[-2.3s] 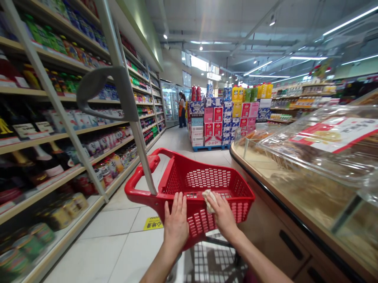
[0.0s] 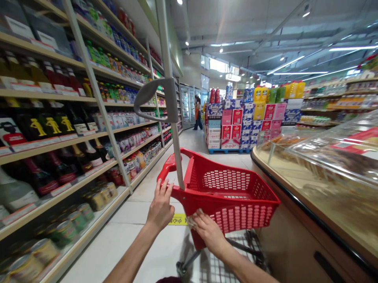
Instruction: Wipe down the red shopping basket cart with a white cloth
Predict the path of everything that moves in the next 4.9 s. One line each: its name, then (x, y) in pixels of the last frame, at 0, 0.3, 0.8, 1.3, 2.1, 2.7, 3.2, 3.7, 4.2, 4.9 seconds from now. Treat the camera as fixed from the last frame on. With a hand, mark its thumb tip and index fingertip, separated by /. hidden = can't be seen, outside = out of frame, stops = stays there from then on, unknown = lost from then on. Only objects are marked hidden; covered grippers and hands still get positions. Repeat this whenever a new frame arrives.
white cloth: (191, 222) (192, 198) (205, 220) (220, 219) (243, 222) (248, 210) (252, 236) (262, 225) (280, 220) (274, 244)
left hand: (166, 206)/(173, 185) (168, 206)/(174, 186) (167, 205)/(173, 186) (207, 213)/(211, 194) (211, 213)/(213, 196) (211, 216)/(212, 197) stops
right hand: (196, 228)/(189, 222) (199, 208)/(192, 201) (211, 223)/(202, 218) (226, 223)/(219, 217) (251, 227)/(241, 217) (257, 225)/(249, 212) (263, 241)/(251, 229) (271, 234)/(262, 222) (289, 233)/(279, 217) (286, 248)/(276, 235)

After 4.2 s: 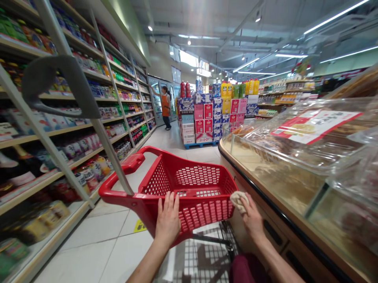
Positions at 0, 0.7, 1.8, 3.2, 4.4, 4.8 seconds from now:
white cloth: (238, 200) (234, 221) (210, 198) (224, 195) (227, 192) (218, 196)
right hand: (244, 209)/(237, 198) (243, 222)/(237, 213) (220, 201)/(213, 191) (231, 204)/(222, 191) (229, 200)/(220, 190) (225, 202)/(214, 193)

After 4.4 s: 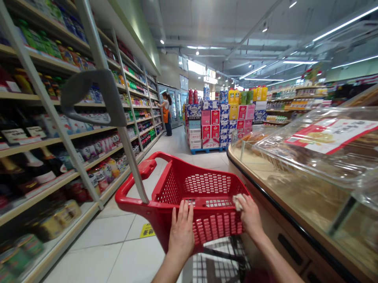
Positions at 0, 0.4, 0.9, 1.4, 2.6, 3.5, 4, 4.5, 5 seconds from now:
white cloth: (238, 201) (228, 204) (238, 202) (236, 202) (239, 202) (228, 208) (240, 202) (220, 206) (240, 203)
left hand: (190, 225)/(191, 204) (189, 226)/(191, 205) (189, 226)/(191, 205) (190, 225)/(191, 204) (190, 226)/(191, 206) (190, 232)/(192, 209) (192, 228)/(195, 207) (198, 226)/(198, 207) (197, 230)/(198, 208)
right hand: (241, 209)/(231, 198) (237, 212)/(225, 202) (242, 209)/(231, 200) (241, 211)/(231, 201) (244, 210)/(234, 200) (241, 218)/(227, 206) (242, 212)/(232, 203) (234, 214)/(222, 202) (248, 212)/(236, 200)

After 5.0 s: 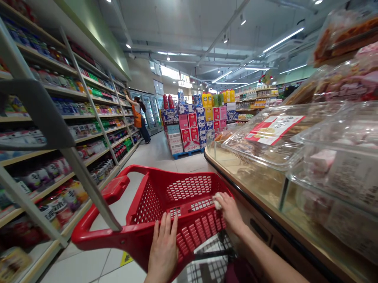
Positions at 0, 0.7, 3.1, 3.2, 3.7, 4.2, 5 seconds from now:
white cloth: (217, 200) (219, 199) hidden (75, 169) (88, 167) (134, 223) (151, 229)
right hand: (224, 208)/(214, 199) (224, 207)/(214, 200) (188, 214)/(185, 213) (188, 215)/(184, 214) (188, 217)/(185, 217) (192, 220)/(186, 219) (199, 227)/(187, 215)

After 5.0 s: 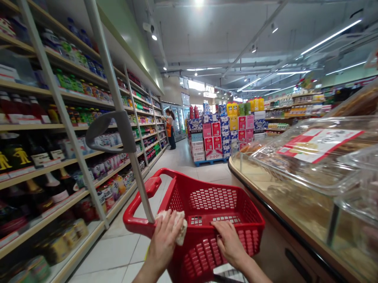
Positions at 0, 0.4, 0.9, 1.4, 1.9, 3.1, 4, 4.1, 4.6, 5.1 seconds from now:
white cloth: (179, 228) (177, 227) (213, 225) (204, 229) (221, 223) (231, 221) (241, 221) (260, 219) (244, 225) (256, 222)
left hand: (175, 229)/(184, 216) (171, 232)/(180, 221) (205, 235)/(211, 215) (187, 232)/(189, 222) (192, 235)/(196, 223) (192, 237)/(196, 225) (191, 239)/(196, 226) (191, 239)/(196, 225) (194, 243)/(196, 224) (197, 254)/(200, 229)
right hand: (222, 239)/(210, 224) (223, 239)/(211, 224) (211, 230)/(208, 214) (211, 234)/(202, 222) (230, 233)/(220, 220) (234, 221)/(229, 219) (255, 235)/(242, 222) (262, 233)/(249, 220) (256, 238)/(244, 221) (259, 239)/(246, 223)

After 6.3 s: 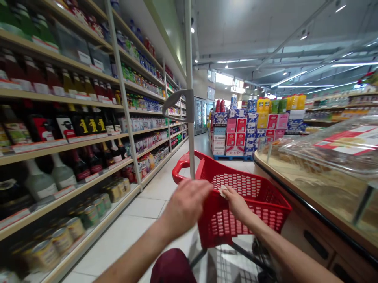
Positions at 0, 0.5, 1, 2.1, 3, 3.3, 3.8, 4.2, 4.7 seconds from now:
white cloth: (223, 191) (199, 221) (214, 191) (253, 210) (241, 231) (255, 193) (246, 204) (240, 200) (251, 190)
left hand: (185, 194)/(193, 178) (174, 191)/(182, 175) (184, 186)/(189, 173) (210, 198)/(213, 184) (243, 214)/(250, 223) (225, 190)/(223, 181) (241, 205)/(237, 192) (249, 211)/(248, 210) (211, 190)/(214, 179)
right hand: (228, 195)/(217, 186) (201, 219)/(193, 212) (219, 203)/(212, 195) (257, 218)/(248, 209) (240, 243)/(236, 222) (257, 199)/(251, 190) (258, 204)/(249, 200) (242, 209)/(239, 198) (253, 206)/(245, 201)

